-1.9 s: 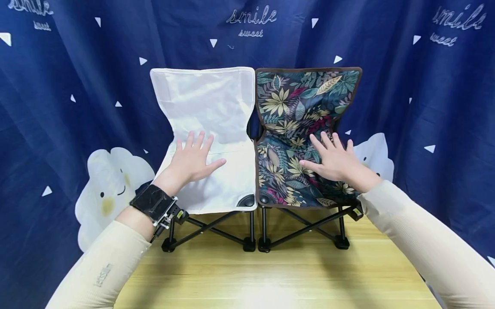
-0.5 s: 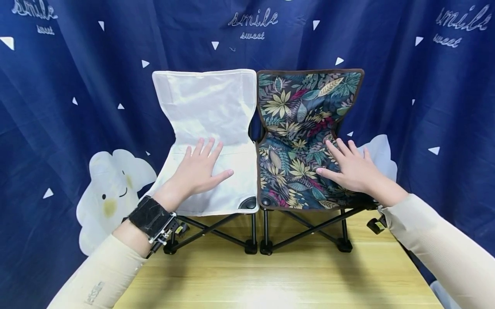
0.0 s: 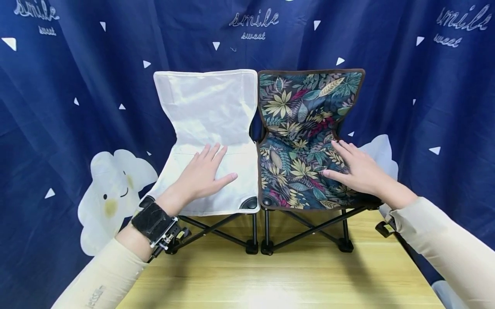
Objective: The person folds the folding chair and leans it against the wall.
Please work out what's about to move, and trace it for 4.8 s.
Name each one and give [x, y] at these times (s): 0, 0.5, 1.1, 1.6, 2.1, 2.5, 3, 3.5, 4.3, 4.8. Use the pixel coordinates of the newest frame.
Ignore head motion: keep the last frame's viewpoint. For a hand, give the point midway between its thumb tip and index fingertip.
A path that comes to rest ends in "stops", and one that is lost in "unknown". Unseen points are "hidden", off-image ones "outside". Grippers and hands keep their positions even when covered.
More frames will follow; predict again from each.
left hand: [229, 160] [236, 165] [245, 173] [252, 180] [258, 186] [261, 189] [265, 195] [268, 201] [266, 205] [265, 205]
right hand: [328, 156] [333, 161] [340, 169] [348, 174] [355, 180] [360, 186] [363, 192] [365, 199] [366, 206] [368, 205]

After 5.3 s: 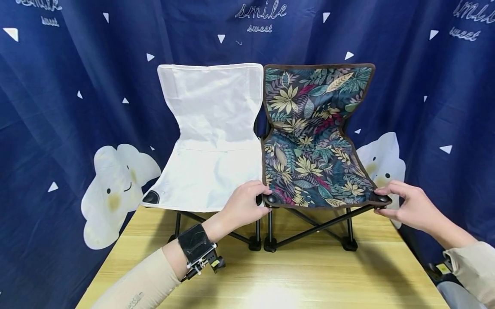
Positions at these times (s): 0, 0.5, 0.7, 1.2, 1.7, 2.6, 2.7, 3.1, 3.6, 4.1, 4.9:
left hand: [269, 202] [270, 201] [270, 200] [272, 198] [274, 195] [277, 189] [277, 188] [279, 185] [278, 180] [281, 175] [282, 172]
right hand: [376, 206] [376, 204] [375, 203] [374, 201] [373, 198] [370, 192] [370, 191] [368, 188] [365, 183] [361, 178] [357, 175]

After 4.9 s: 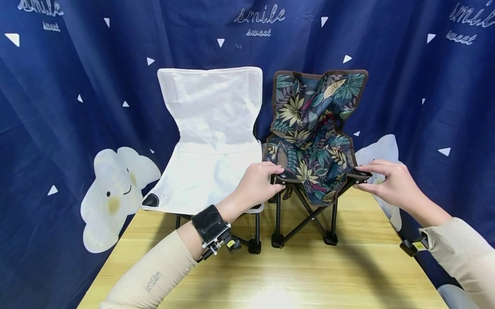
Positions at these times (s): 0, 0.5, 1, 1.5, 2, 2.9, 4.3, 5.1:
left hand: [283, 178] [283, 176] [284, 174] [287, 171] [290, 169] [295, 163] [303, 160] [302, 161]
right hand: [358, 179] [355, 176] [352, 172] [348, 171] [343, 169] [335, 163] [324, 160] [327, 162]

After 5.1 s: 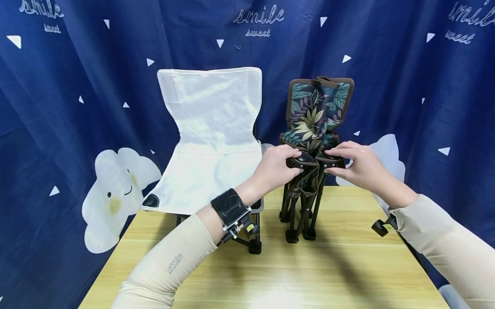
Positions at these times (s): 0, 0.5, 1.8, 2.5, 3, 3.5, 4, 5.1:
left hand: [302, 161] [301, 162] [303, 165] [297, 166] [297, 171] [299, 179] [304, 190] [303, 211]
right hand: [326, 162] [326, 161] [332, 163] [339, 164] [347, 166] [352, 175] [348, 181] [334, 198]

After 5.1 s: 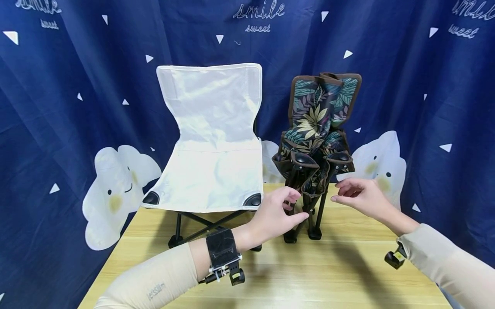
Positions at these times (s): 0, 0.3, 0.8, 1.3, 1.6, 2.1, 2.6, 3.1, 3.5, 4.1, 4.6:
left hand: [303, 208] [302, 213] [299, 219] [293, 222] [290, 224] [288, 226] [292, 224] [294, 223] stops
right hand: [335, 194] [331, 199] [327, 205] [326, 210] [325, 213] [325, 218] [321, 215] [320, 215] [318, 217] stops

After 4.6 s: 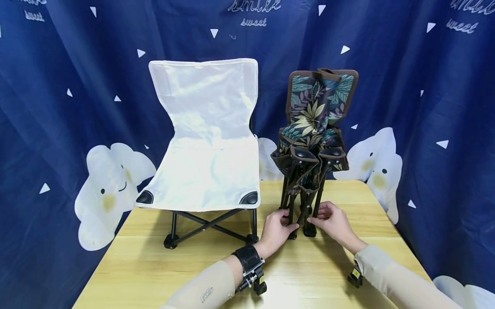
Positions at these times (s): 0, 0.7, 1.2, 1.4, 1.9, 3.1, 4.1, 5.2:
dark floral folding chair: [311, 149] [310, 150] [310, 151] [310, 151] [311, 150] [310, 149] [309, 144] [310, 138]
left hand: [294, 220] [294, 219] [294, 219] [294, 219] [293, 218] [293, 216] [293, 207] [290, 200]
right hand: [312, 216] [310, 214] [309, 214] [309, 214] [309, 213] [309, 211] [307, 203] [307, 196]

